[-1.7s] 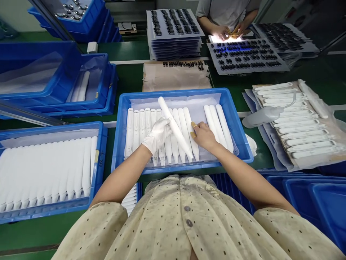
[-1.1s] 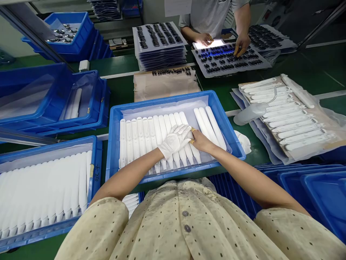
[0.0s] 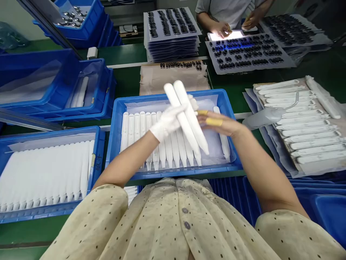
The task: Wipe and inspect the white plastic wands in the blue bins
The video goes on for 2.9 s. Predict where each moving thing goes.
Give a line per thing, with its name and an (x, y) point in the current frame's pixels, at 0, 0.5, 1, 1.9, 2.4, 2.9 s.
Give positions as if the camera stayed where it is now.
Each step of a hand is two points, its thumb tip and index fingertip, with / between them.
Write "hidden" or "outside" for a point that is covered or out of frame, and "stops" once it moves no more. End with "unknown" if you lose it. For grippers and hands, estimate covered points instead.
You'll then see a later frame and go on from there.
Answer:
white plastic wand: (183, 119) (143, 103) (143, 117) (156, 117) (151, 116) (150, 116)
white plastic wand: (191, 117) (156, 99) (155, 112) (174, 115) (172, 117) (169, 119)
left hand: (192, 105)/(193, 96) (162, 122)/(160, 109) (128, 81)/(135, 79) (156, 113)/(159, 111) (161, 115)/(159, 114) (146, 106)/(155, 117)
right hand: (201, 121)/(193, 114) (163, 153)/(160, 142) (167, 157)/(158, 149) (172, 114)/(171, 113) (169, 118)/(166, 116) (167, 121)/(162, 120)

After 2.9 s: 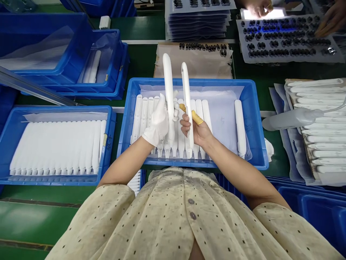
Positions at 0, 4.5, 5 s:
white plastic wand: (170, 101) (156, 97) (153, 98)
white plastic wand: (188, 107) (166, 115) (163, 116)
white wiping cloth: (269, 149) (262, 149) (212, 123)
left hand: (168, 89)/(176, 103) (173, 95)/(171, 101) (168, 100)/(165, 104)
right hand: (187, 109)/(182, 107) (263, 135)/(265, 128) (241, 112)/(235, 112)

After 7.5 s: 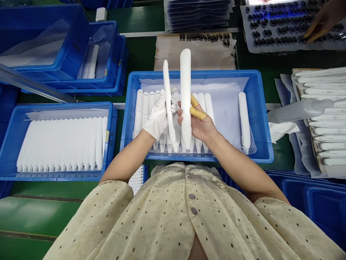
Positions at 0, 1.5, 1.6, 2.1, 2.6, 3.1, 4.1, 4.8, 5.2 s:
white plastic wand: hidden (169, 106) (169, 107) (170, 119) (191, 126) (225, 132) (226, 122) stops
white plastic wand: (186, 99) (193, 97) (194, 97) (229, 114) (224, 128) (222, 126) (219, 122) stops
white plastic wand: (244, 121) (244, 121) (244, 121) (244, 121) (244, 121) (251, 121) (182, 115) (162, 100) (160, 119)
right hand: (187, 109)/(186, 95) (191, 111)/(190, 97) (193, 111)/(191, 97) (225, 108)/(232, 95) (216, 119)/(217, 110) (228, 127)/(226, 114) (183, 129)/(176, 123) (174, 142)/(168, 122) (178, 151)/(164, 129)

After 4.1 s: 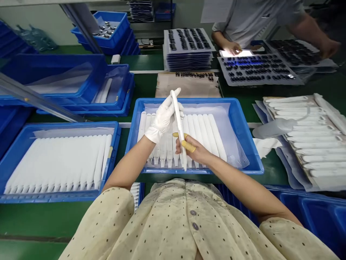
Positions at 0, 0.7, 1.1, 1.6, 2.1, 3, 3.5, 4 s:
white plastic wand: (180, 130) (164, 119) (162, 134) (162, 122) (166, 129) (224, 139) stops
left hand: (176, 101)/(180, 90) (155, 92)/(160, 87) (148, 93)/(151, 89) (151, 94)/(159, 88) (140, 90)/(154, 90) (146, 113)/(153, 111) (153, 114)/(158, 112) (169, 116)/(174, 111)
right hand: (181, 142)/(174, 139) (173, 155)/(167, 138) (178, 162)/(165, 143) (173, 159)/(165, 139) (180, 151)/(173, 139) (225, 143)/(226, 133) (230, 138)/(238, 127) (229, 138)/(238, 126)

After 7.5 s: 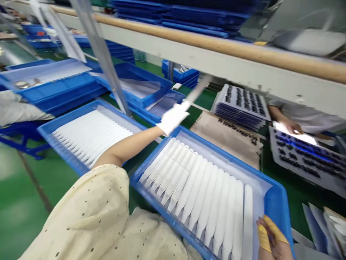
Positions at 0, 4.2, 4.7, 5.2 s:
blue bin of white wands: (208, 202) hidden hidden (92, 136)
blue bin of white wands: hidden (197, 197) (197, 197) (205, 192)

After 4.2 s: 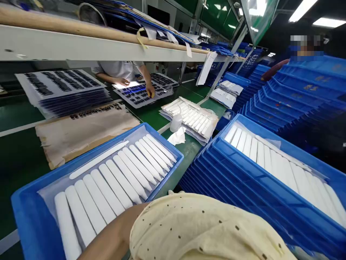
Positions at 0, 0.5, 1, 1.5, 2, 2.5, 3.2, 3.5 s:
blue bin of white wands: (103, 189) (103, 189) (126, 170) (121, 172) (133, 166) stops
white plastic wand: (67, 227) (67, 227) (67, 227) (67, 227) (46, 243) outside outside outside
white plastic wand: (81, 217) (81, 217) (81, 217) (81, 217) (67, 234) (18, 259) (29, 214) (37, 192)

